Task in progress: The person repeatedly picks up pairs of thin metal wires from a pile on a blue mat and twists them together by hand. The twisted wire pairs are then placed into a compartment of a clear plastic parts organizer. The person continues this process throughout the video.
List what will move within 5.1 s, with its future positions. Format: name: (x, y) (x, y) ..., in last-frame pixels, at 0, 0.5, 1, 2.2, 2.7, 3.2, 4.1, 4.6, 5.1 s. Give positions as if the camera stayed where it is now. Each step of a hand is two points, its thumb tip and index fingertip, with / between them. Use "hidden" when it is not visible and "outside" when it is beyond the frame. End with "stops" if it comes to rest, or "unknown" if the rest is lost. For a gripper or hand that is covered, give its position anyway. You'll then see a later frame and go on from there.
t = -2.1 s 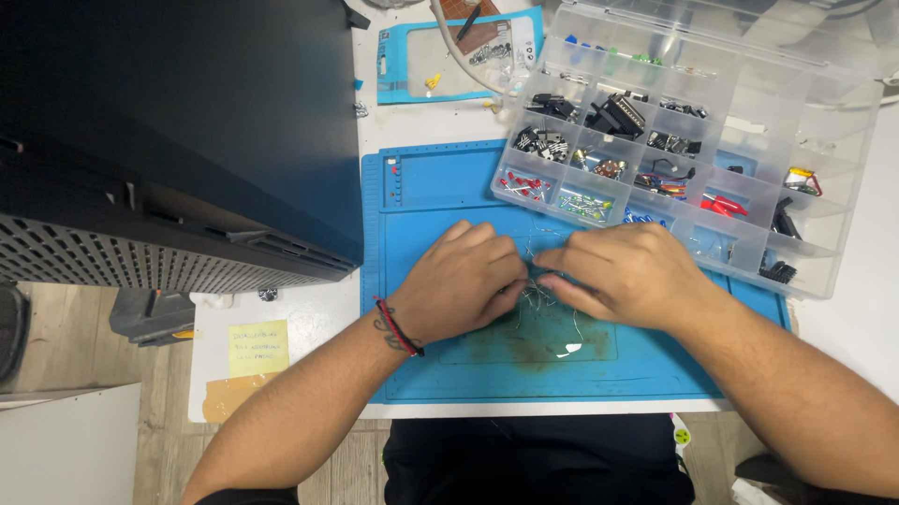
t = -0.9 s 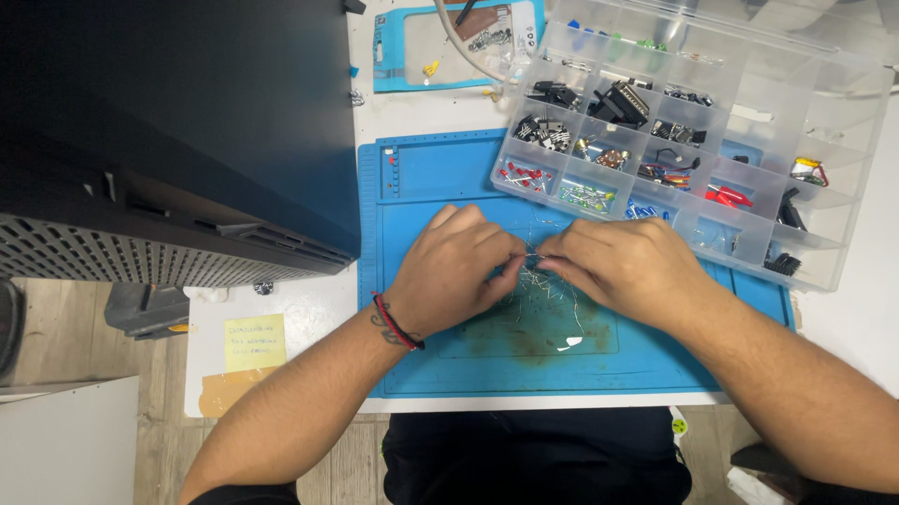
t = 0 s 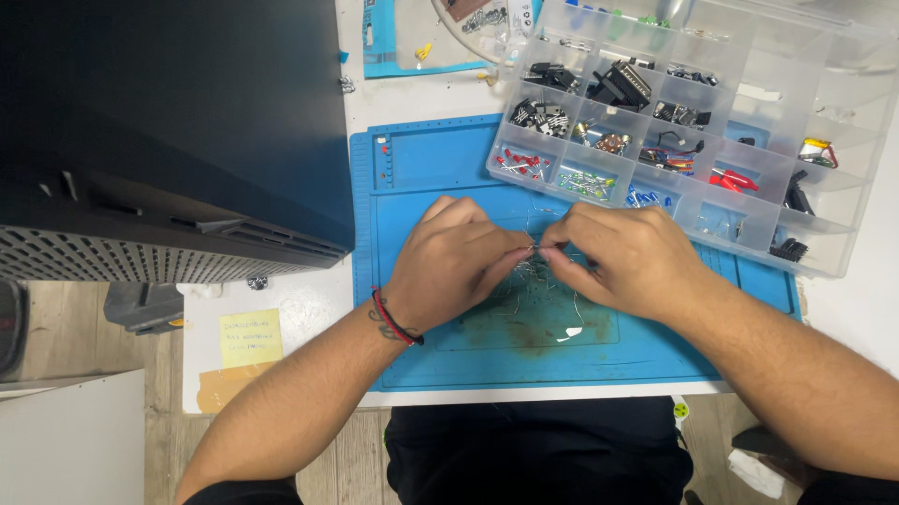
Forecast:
left hand: (527, 252)/(532, 239) (527, 252)/(534, 243) (527, 251)/(534, 243) (528, 251)/(536, 238) (531, 254)/(539, 244) (526, 248)/(538, 240) (502, 226)/(506, 216) (535, 257)/(533, 235) (525, 247)/(529, 242)

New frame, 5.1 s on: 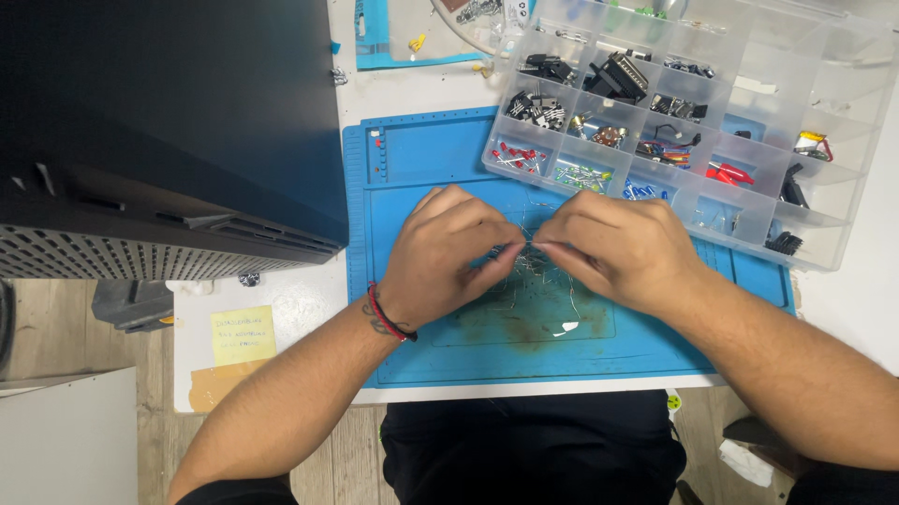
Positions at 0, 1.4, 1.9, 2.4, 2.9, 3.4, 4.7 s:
thin metal wire pair: (530, 244) (530, 234) (532, 239) (537, 215) (533, 224) (531, 229) outside
left hand: (521, 242)/(525, 236) (521, 240)/(522, 238) (520, 240)/(523, 239) (504, 218)/(516, 199) (514, 235)/(531, 223) (517, 240)/(533, 228) (510, 235)/(522, 227)
right hand: (543, 235)/(540, 240) (538, 234)/(540, 231) (545, 227)/(539, 234) (558, 210)/(553, 214) (544, 220)/(538, 222) (544, 228)/(544, 230) outside/(793, 1)

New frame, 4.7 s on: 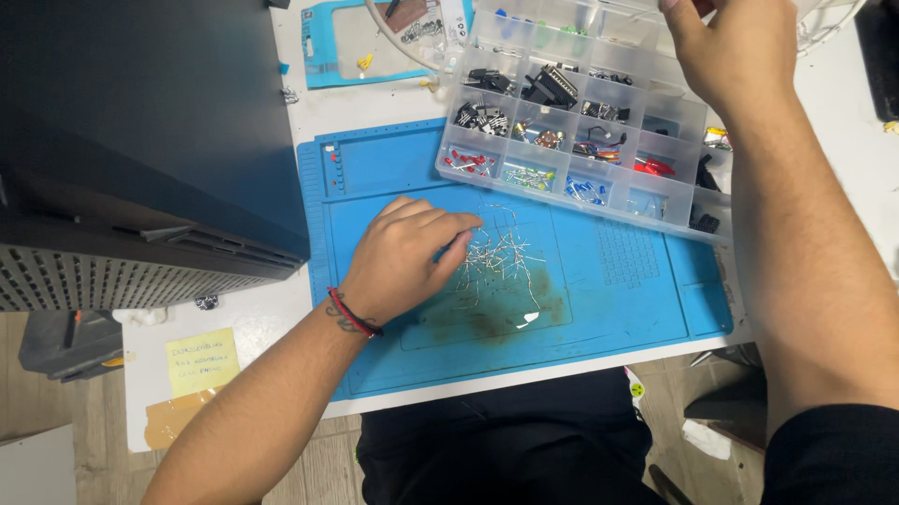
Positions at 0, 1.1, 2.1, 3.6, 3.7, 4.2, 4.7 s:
left hand: (467, 235)/(477, 226) (471, 260)/(457, 260) (483, 245)/(484, 237) (475, 236)/(482, 225) (476, 236)/(482, 227) (483, 244)/(488, 230) (482, 245)/(490, 231)
right hand: (675, 1)/(686, 20) (498, 245)/(497, 242) (500, 237)/(502, 239) (512, 227)/(505, 228) (511, 228)/(502, 223) (503, 234)/(497, 240) (498, 238)/(495, 245)

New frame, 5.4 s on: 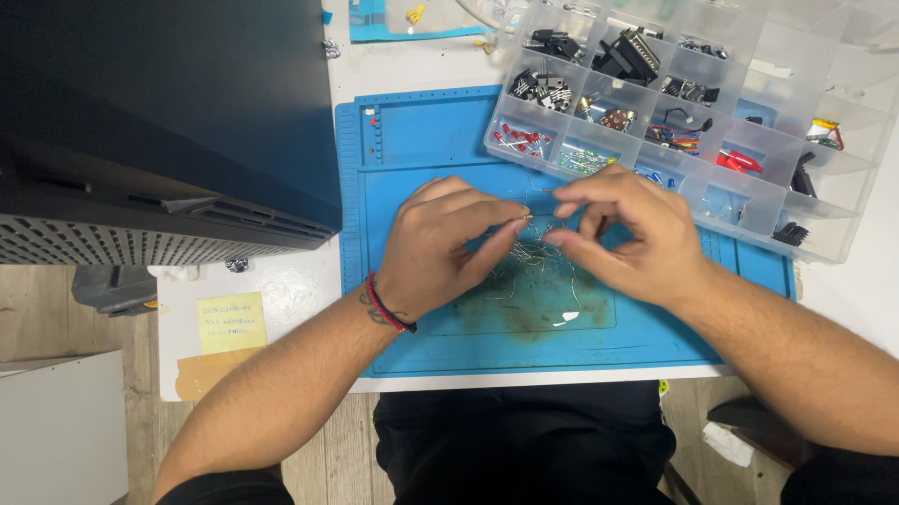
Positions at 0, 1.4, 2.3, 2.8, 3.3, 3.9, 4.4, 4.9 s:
thin metal wire pair: (530, 217) (536, 225) (537, 234) (715, 69) outside hidden hidden hidden
left hand: (520, 223)/(533, 211) (527, 226)/(534, 223) (531, 241)/(540, 233) (530, 230)/(528, 221) (526, 230)/(522, 221) (522, 263)/(501, 243) (419, 394)/(407, 385) (481, 291)/(491, 231)
right hand: (557, 229)/(560, 203) (546, 217)/(542, 221) (542, 229)/(544, 230) (724, 71)/(736, 68) outside outside (890, 365)/(892, 352) (546, 303)/(569, 213)

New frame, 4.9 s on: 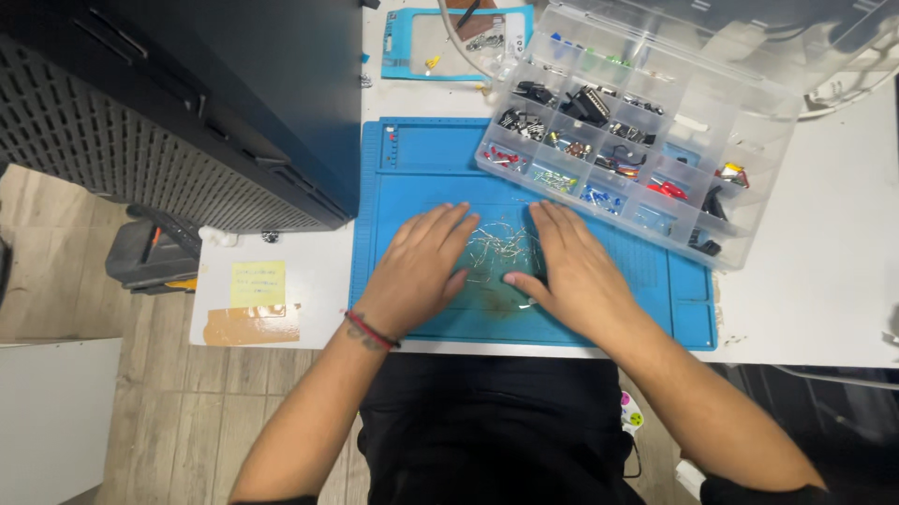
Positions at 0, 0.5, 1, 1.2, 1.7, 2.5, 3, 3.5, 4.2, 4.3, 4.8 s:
pile of thin metal wires: (499, 248) (498, 247) (498, 240) (497, 242) (503, 229) stops
left hand: (463, 270)/(474, 221) (485, 261)/(485, 215) (488, 248)/(483, 242) (494, 238)/(488, 235) (499, 232)/(498, 224) (502, 232)/(508, 223) (497, 230)/(502, 224) (499, 232)/(504, 216) (503, 231)/(499, 225) (503, 231)/(500, 226) (505, 239)/(504, 231)
right hand: (512, 279)/(534, 211) (508, 261)/(499, 209) (508, 250)/(499, 222) (506, 248)/(498, 230) (513, 231)/(512, 229) (515, 231)/(517, 229) (518, 227)/(516, 227) (518, 227)/(514, 223) (511, 235)/(509, 231) stops

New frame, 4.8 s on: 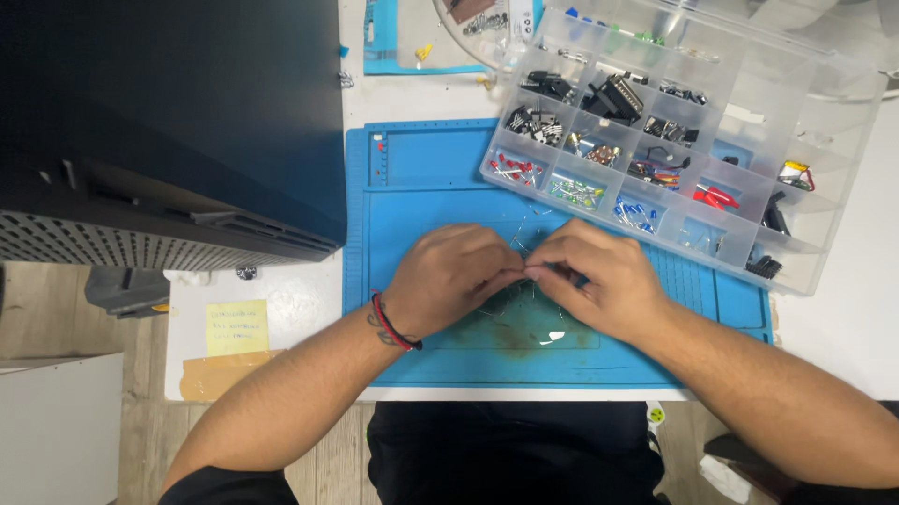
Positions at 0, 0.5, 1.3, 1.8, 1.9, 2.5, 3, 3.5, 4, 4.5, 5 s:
thin metal wire pair: (525, 267) (532, 265) (535, 262) (533, 259) (531, 257) (526, 259) (530, 262) (658, 144) (713, 20) hidden hidden
left hand: (523, 273)/(522, 265) (523, 275)/(534, 258) (523, 269)/(531, 258) (523, 266)/(527, 256) (523, 265)/(527, 255) (521, 265)/(528, 252) (522, 266)/(534, 257) (522, 268)/(520, 253) (510, 259)/(514, 244) (488, 278)/(517, 242) (492, 276)/(499, 263)
right hand: (532, 270)/(530, 265) (540, 263)/(533, 261) (544, 255)/(536, 257) (543, 255)/(538, 255) (542, 254)/(540, 254) (533, 259)/(529, 256) (538, 262)/(536, 262) (664, 154)/(671, 143) (726, 30)/(725, 17) (535, 295)/(547, 246) (533, 261)/(544, 214)

